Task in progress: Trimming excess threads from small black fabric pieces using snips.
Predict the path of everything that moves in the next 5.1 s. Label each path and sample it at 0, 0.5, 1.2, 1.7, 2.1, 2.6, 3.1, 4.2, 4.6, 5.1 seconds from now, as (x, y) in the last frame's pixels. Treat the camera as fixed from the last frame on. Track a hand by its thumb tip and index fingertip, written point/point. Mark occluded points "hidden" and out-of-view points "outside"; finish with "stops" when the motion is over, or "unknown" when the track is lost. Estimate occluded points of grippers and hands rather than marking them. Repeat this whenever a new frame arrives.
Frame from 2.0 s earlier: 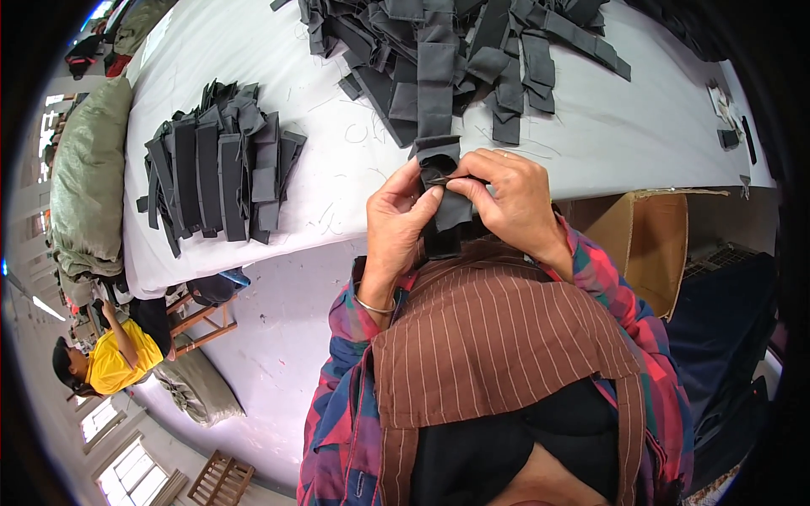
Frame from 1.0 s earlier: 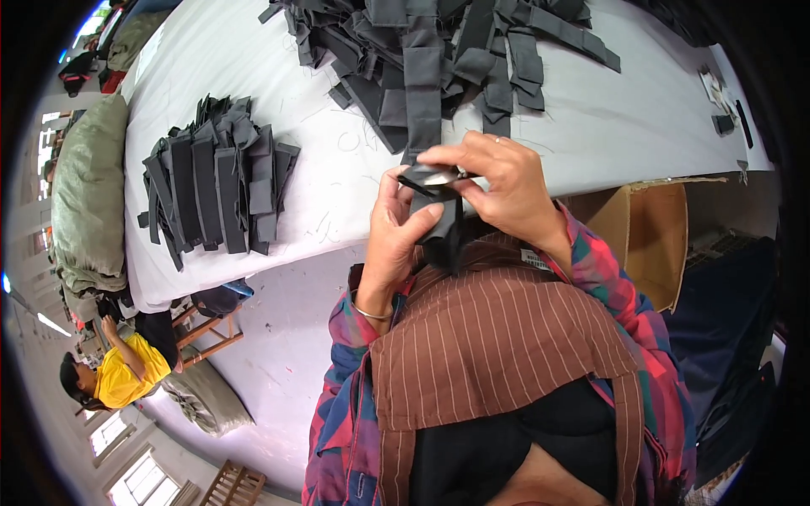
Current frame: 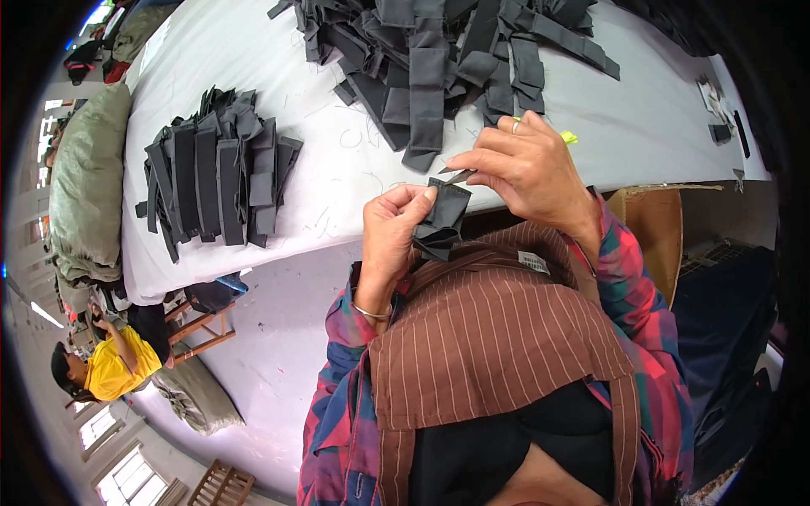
small black thread snips: (462, 175) (456, 174) (454, 179) (487, 180) (487, 178) (552, 148) (474, 200) (483, 195) (477, 190) (487, 186)
black fabric strip: (440, 219) (441, 221) (441, 220) (434, 219) (432, 214) (445, 181) (429, 167) (419, 164) (408, 161) (401, 161)
left hand: (431, 190)/(437, 195) (433, 192)/(440, 196) (431, 190)/(437, 197) (420, 185)/(429, 192) (410, 182)/(425, 181) (421, 230)/(415, 214) (424, 213)/(412, 198) (426, 206)/(408, 198) (424, 200)/(404, 196) (418, 197)/(394, 201)
right hand: (473, 179)/(461, 163) (466, 180)/(452, 165) (468, 179)/(464, 169) (492, 183)/(486, 171) (469, 185)/(472, 178) (528, 148)/(530, 132) (476, 205)/(472, 190) (480, 204)/(472, 183) (484, 203)/(450, 193) (481, 194)/(466, 173)

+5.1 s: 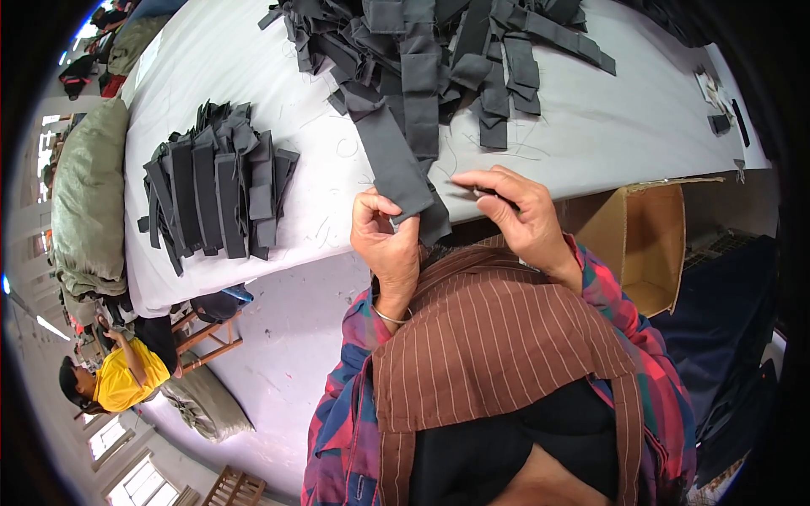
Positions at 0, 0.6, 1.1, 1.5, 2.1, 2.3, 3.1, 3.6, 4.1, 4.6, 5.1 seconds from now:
small black thread snips: (485, 192) (479, 175) (457, 229) (477, 173) (442, 186) (453, 176) (464, 178) (466, 169) (462, 170) (494, 174) (479, 189)
black fabric strip: (397, 170) (420, 172) (422, 174) (419, 172) (426, 162) (419, 166) (426, 169) (421, 158) (415, 183) (425, 193) (432, 196)
left hand: (417, 205)/(392, 210) (426, 212)/(406, 206) (409, 204)/(417, 188) (422, 203)/(417, 184) (436, 208)/(433, 198) (431, 205)/(430, 194) (438, 213)/(437, 204) (453, 222)/(453, 200) (418, 175)/(393, 149) (422, 176)/(400, 156) (428, 174)/(407, 154)
right hand: (479, 201)/(462, 180) (466, 184)/(460, 170) (472, 219)/(447, 212) (470, 185)/(469, 166) (444, 192)/(446, 175) (449, 185)/(454, 172) (450, 188)/(452, 175) (443, 183)/(443, 156) (441, 194)/(435, 183) (476, 178)/(490, 183) (478, 193)/(481, 184)

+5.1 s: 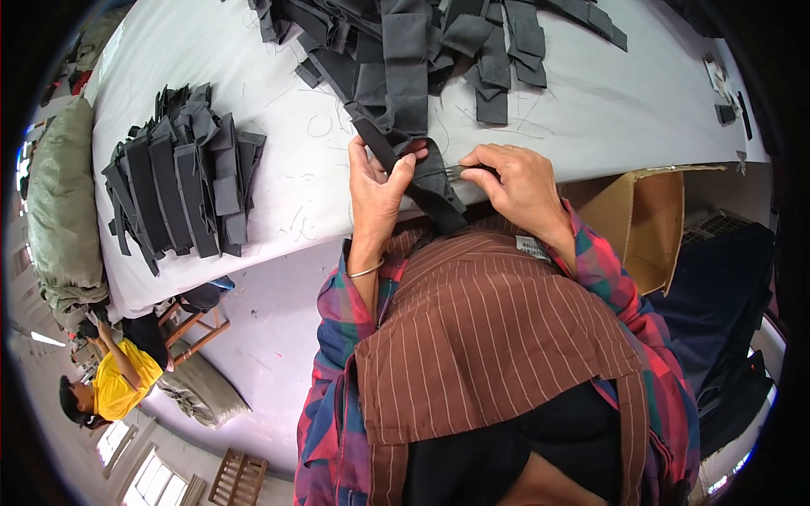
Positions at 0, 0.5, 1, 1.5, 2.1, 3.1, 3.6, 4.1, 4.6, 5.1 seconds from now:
small black thread snips: (471, 170) (454, 172) (447, 172) hidden hidden (472, 151) (463, 149) (441, 151) (442, 136) (473, 134)
black fabric strip: (416, 178) (417, 177) (416, 180) (414, 184) (416, 185) (268, 201) (164, 166) (241, 146) (379, 157) (407, 166)
left hand: (412, 154)/(386, 131) (412, 155)/(387, 134) (409, 159)/(385, 133) (410, 165)/(384, 132) (410, 166)/(386, 132) (265, 195)/(242, 162) (127, 167)/(145, 144) (205, 137)/(218, 114) (377, 170)/(369, 135) (399, 186)/(398, 146)
right hand: (470, 175)/(473, 164) (463, 177)/(467, 165) (462, 175)/(466, 167) (447, 173)/(441, 170) (443, 173)/(439, 172) (463, 159)/(460, 144) (452, 157)/(450, 144) (428, 163)/(420, 144) (411, 167)/(401, 142) (446, 155)/(434, 143)

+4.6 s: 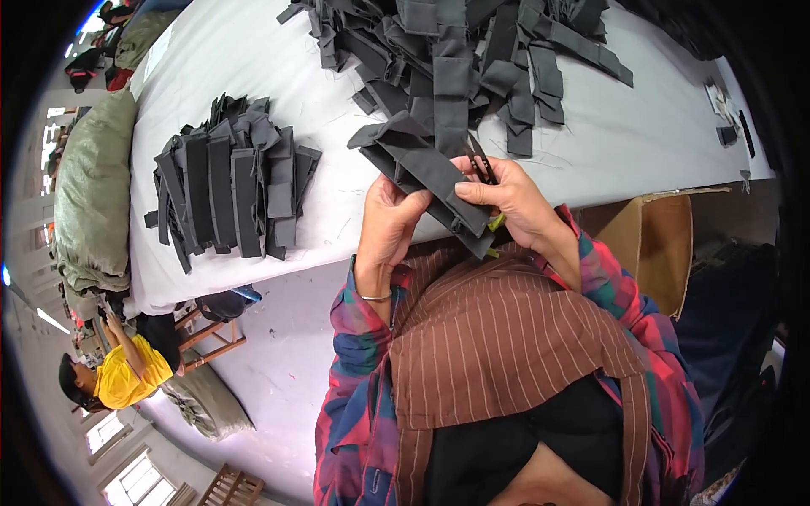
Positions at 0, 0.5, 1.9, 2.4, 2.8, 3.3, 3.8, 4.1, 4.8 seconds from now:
small black thread snips: (481, 162) (506, 161) (466, 200) (494, 171) (487, 189) (457, 171) (461, 154) (478, 158) (497, 158)
black fabric strip: (428, 177) (451, 186) (429, 182) (423, 185) (430, 187) (432, 199) (445, 204) (447, 197) (473, 201)
left hand: (427, 188)/(419, 158) (444, 203)/(444, 169) (442, 186)/(416, 161) (425, 184)/(412, 162) (431, 187)/(413, 167) (424, 184)/(419, 169) (444, 190)/(444, 171) (463, 199)/(453, 176) (452, 203)/(440, 161)
right hand: (456, 186)/(446, 166) (484, 178)/(474, 168) (451, 207)/(444, 205) (480, 179)/(469, 169) (484, 202)/(479, 181) (463, 184)/(455, 157) (464, 175)/(455, 143) (463, 177)/(460, 142) (474, 177)/(474, 151)

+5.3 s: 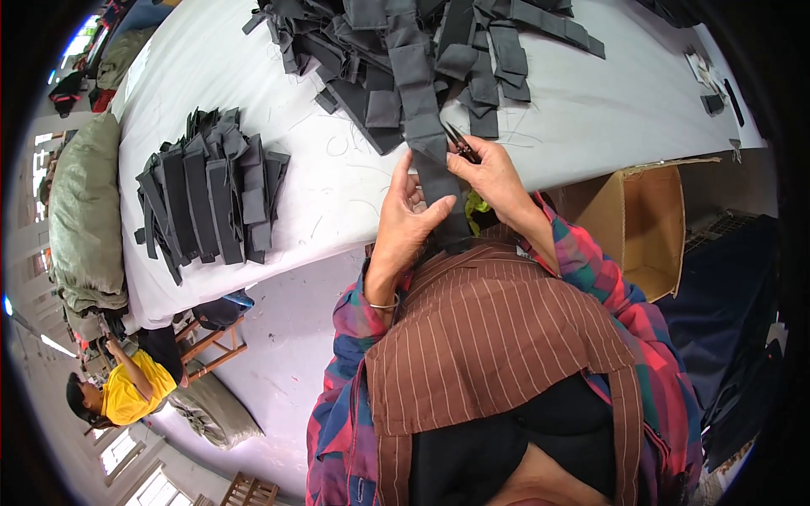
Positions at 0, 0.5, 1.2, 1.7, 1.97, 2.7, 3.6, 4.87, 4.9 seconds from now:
small black thread snips: (462, 145) (455, 149) hidden hidden hidden hidden (441, 165) (427, 166) (426, 164)
black fabric strip: (440, 185) (411, 183) (405, 191) (405, 190) (403, 191) (404, 191) (404, 196) (377, 168) (377, 166)
left hand: (453, 201)/(413, 148) (421, 185)/(396, 152) (409, 170)/(389, 150) (402, 165)/(389, 148) (403, 165)/(391, 148) (403, 165)/(392, 148) (407, 177)/(392, 156) (375, 187)/(329, 131) (373, 186)/(329, 132)
right hand: (442, 160)/(443, 159) (443, 156)/(444, 151) (438, 170)/(438, 166) (433, 163)/(433, 158) (437, 166)/(433, 160) (441, 164)/(434, 155) (439, 174)/(441, 160) (409, 184)/(416, 194) (408, 185)/(420, 198)

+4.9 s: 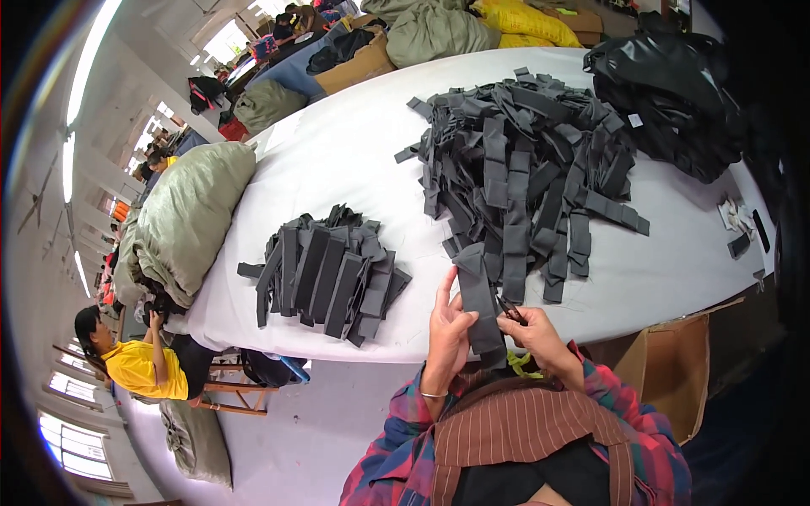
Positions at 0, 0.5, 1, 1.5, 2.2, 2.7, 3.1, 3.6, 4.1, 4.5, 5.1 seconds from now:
small black thread snips: (511, 310) (521, 291) (518, 313) (497, 364) (518, 328) (510, 324) (514, 322) (522, 323) (516, 348) stops
black fabric strip: (480, 304) (484, 310) (478, 313) (469, 316) (462, 309) (469, 308) (471, 308) (459, 285) (282, 254) (284, 265) hidden
left hand: (476, 316)/(454, 270) (504, 328)/(474, 282) (483, 324)/(474, 309) (462, 320)/(462, 304) (456, 323)/(452, 303) (467, 320)/(462, 302) (470, 320)/(466, 302) (437, 328)/(454, 317) (267, 279)/(277, 261) (315, 239)/(317, 231) (316, 220)/(316, 217)
right hand: (496, 321)/(501, 333) (502, 299)/(503, 310) (499, 316)/(503, 322) (506, 361)/(494, 357) (508, 336)/(509, 322) (508, 328)/(508, 318) (509, 326)/(509, 317) (514, 333)/(514, 319) (513, 356)/(507, 344) stops

